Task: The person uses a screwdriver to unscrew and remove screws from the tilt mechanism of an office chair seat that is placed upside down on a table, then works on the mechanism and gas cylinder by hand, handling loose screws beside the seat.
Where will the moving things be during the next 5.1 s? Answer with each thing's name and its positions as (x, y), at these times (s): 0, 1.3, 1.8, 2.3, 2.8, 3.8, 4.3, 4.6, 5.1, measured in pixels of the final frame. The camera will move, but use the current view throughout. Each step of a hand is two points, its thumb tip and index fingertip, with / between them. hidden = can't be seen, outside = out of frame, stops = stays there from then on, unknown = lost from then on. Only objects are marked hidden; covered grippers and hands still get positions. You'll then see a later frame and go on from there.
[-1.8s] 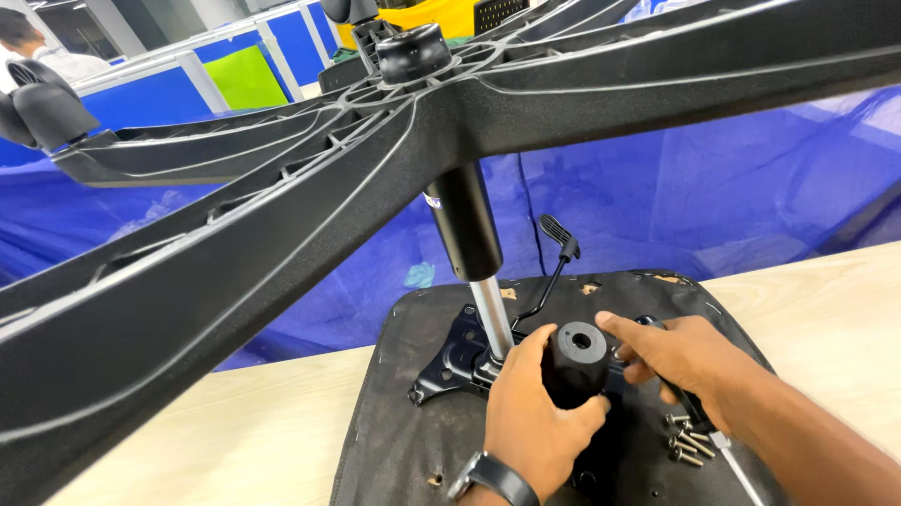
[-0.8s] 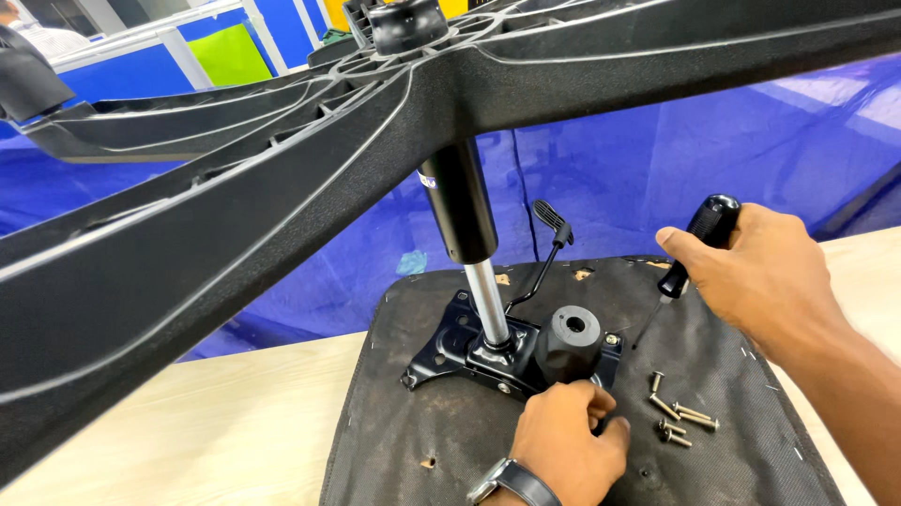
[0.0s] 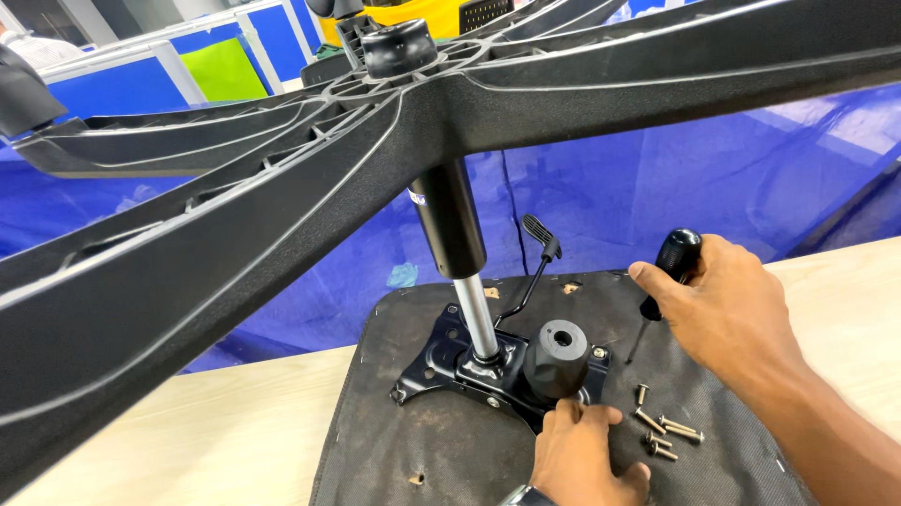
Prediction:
black-handled screwdriver: (660, 292) (656, 306) (653, 300) (664, 295) (643, 299) (624, 305) (637, 319) (647, 336) (649, 397)
office chair seat with mechanism, gas cylinder and wheel base: (486, 349) (486, 349) (486, 349) (486, 349) (486, 349) (482, 348) (481, 339) (482, 324) (483, 335)
left hand: (641, 473)/(611, 416) (567, 427)/(541, 411) (575, 466)/(553, 440) (586, 460)/(543, 437) (568, 454)/(525, 427) (525, 400)/(444, 386) (514, 392)/(439, 365) (499, 380)/(435, 347) (486, 391)/(438, 343)
right hand: (637, 269)/(684, 292) (638, 300)/(664, 305) (634, 298)/(662, 307) (642, 298)/(673, 302) (618, 301)/(653, 306) (620, 319)/(605, 284) (630, 337)/(617, 291) (638, 351)/(641, 302) (644, 418)/(661, 374)

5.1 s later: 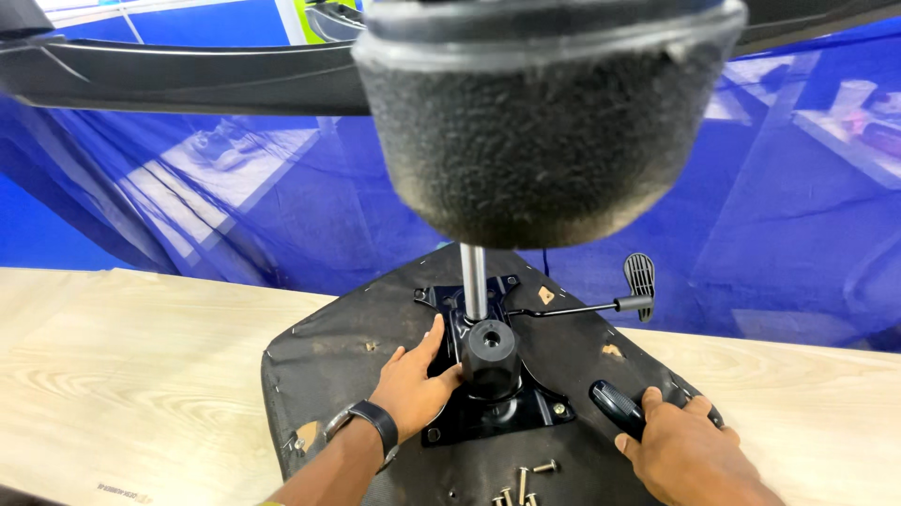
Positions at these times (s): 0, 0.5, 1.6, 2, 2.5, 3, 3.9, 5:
black-handled screwdriver: (633, 422) (646, 365) (619, 433) (575, 364) (556, 355) (538, 357) (535, 368) (525, 373)
silver mounting screw: (559, 409) (559, 409) (559, 409) (559, 409) (541, 446) hidden hidden hidden
left hand: (467, 367)/(436, 312) (469, 394)/(439, 350) (444, 405)/(430, 370) (511, 477)/(513, 439) (522, 461)/(522, 441) (522, 453)/(517, 439) (528, 449)/(525, 432) (527, 419)/(524, 410)
right hand: (621, 440)/(654, 404) (622, 378)/(620, 348) (615, 459)/(648, 452) (543, 363)/(565, 385) (533, 337)/(554, 356) (515, 356)/(534, 361) (506, 363)/(538, 313) (508, 332)/(556, 350)

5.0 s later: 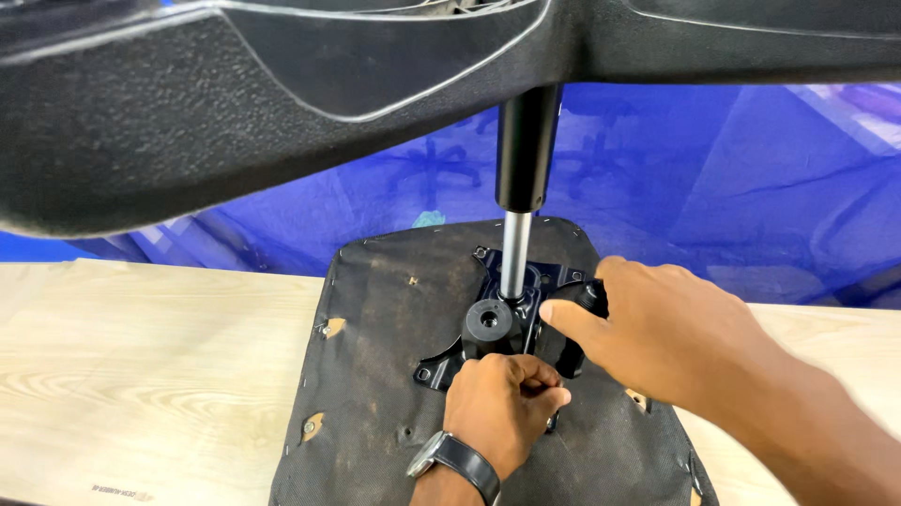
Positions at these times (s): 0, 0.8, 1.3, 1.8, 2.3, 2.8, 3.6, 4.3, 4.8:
black-handled screwdriver: (574, 349) (567, 351) (570, 361) (590, 357) (582, 362) (560, 366) (559, 372) (578, 344) (560, 353)
left hand: (563, 394)/(557, 385) (571, 409)/(554, 397) (572, 393)/(557, 405) (572, 399)/(566, 399) (539, 388)/(540, 370) (588, 379)/(564, 362) (581, 399)/(555, 384) (585, 381)/(577, 369) (582, 388)/(552, 370)
right hand: (558, 307)/(603, 324) (549, 306)/(613, 326) (574, 310)/(630, 343) (591, 340)/(606, 303) (578, 338)/(606, 325) (563, 323)/(607, 352) (548, 345)/(597, 354) (574, 339)/(592, 327) (552, 334)/(591, 340)

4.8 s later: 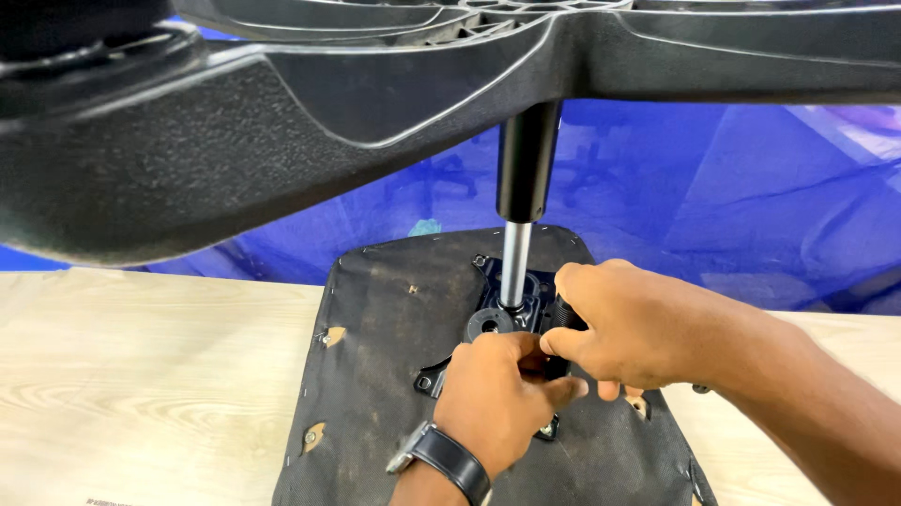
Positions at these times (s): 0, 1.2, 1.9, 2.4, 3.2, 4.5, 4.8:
black-handled screwdriver: (559, 354) (564, 359) (579, 363) (556, 356) (581, 369) (579, 361) (572, 361)
left hand: (580, 389)/(550, 373) (533, 398)/(545, 370) (594, 398)/(575, 376) (568, 385)/(557, 362) (585, 393)/(572, 361) (588, 393)/(574, 378) (578, 402)/(562, 383)
right hand: (551, 337)/(588, 342) (565, 346)/(604, 348) (574, 351)/(615, 350) (547, 332)/(595, 333) (589, 389)/(584, 361) (604, 370)/(604, 354) (588, 371)/(596, 344)

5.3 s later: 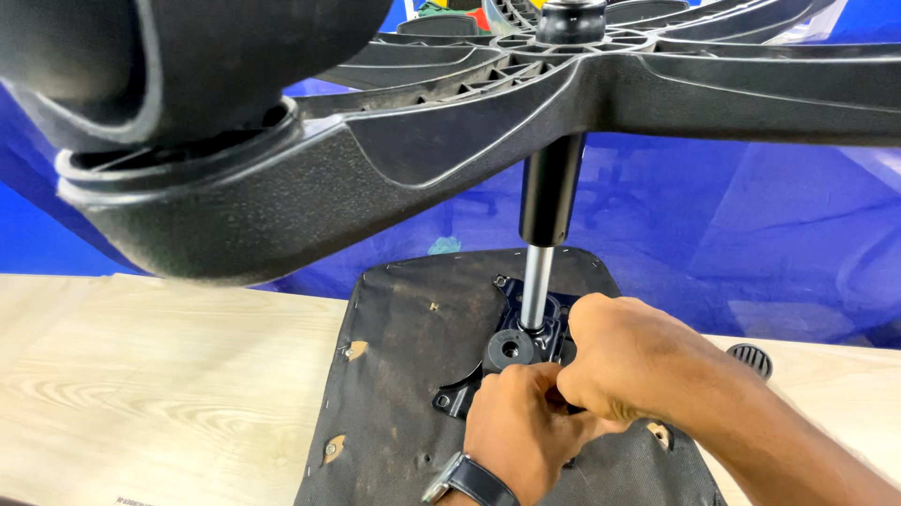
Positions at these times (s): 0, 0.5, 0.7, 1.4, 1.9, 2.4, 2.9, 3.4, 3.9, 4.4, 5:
black-handled screwdriver: (574, 388) (592, 376) (590, 371) (600, 393) (588, 373) (576, 372) (606, 389) (602, 372) (581, 381) (581, 378) (593, 383)
left hand: (611, 424)/(577, 412) (601, 421)/(600, 421) (595, 411)/(586, 384) (625, 419)/(590, 395) (582, 407)/(576, 376) (600, 401)/(595, 386) (617, 420)/(599, 402) (608, 419)/(579, 393) (617, 407)/(589, 391) (609, 407)/(583, 391) (602, 424)/(586, 404)
right hand: (600, 390)/(617, 378) (602, 398)/(613, 368) (598, 375)/(612, 365) (594, 367)/(651, 389) (591, 377)/(614, 367) (572, 349)/(624, 373) (604, 364)/(659, 398) (613, 380)/(616, 347) (582, 367)/(632, 370) (574, 359)/(610, 352) (596, 386)/(626, 386)

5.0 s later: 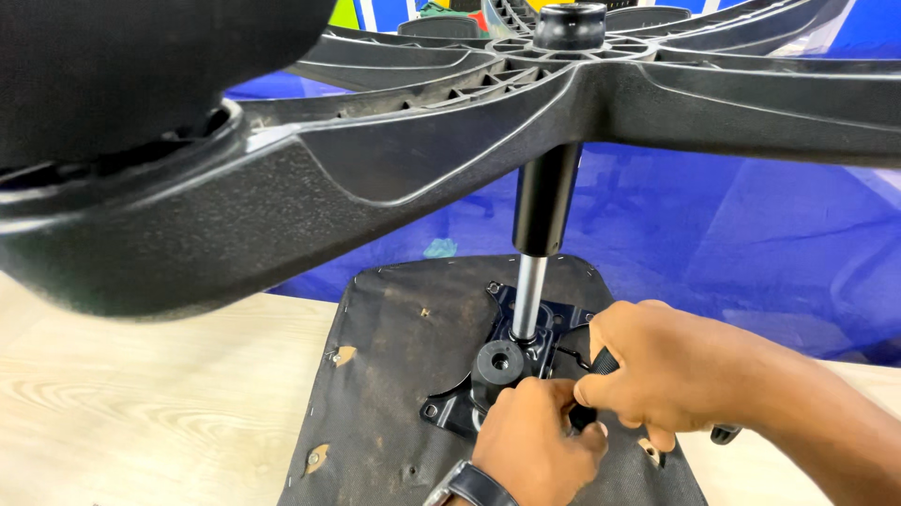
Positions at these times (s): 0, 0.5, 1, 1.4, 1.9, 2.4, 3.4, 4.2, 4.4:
black-handled screwdriver: (591, 394) (588, 402) (587, 398) (574, 401) (584, 386) (569, 394) (576, 377) (582, 381) (592, 380)
left hand: (599, 435)/(583, 414) (610, 434)/(571, 418) (610, 441)/(571, 418) (609, 421)/(562, 400) (592, 429)/(580, 417) (606, 420)/(566, 405) (590, 417)/(565, 405) (585, 420)/(584, 409) (597, 414)/(573, 390)
right hand: (594, 397)/(625, 397) (578, 368)/(636, 382) (577, 402)/(623, 392) (568, 377)/(619, 413) (606, 396)/(589, 372) (557, 359)/(607, 374) (572, 386)/(610, 376) (591, 393)/(595, 370) (593, 379)/(627, 371)

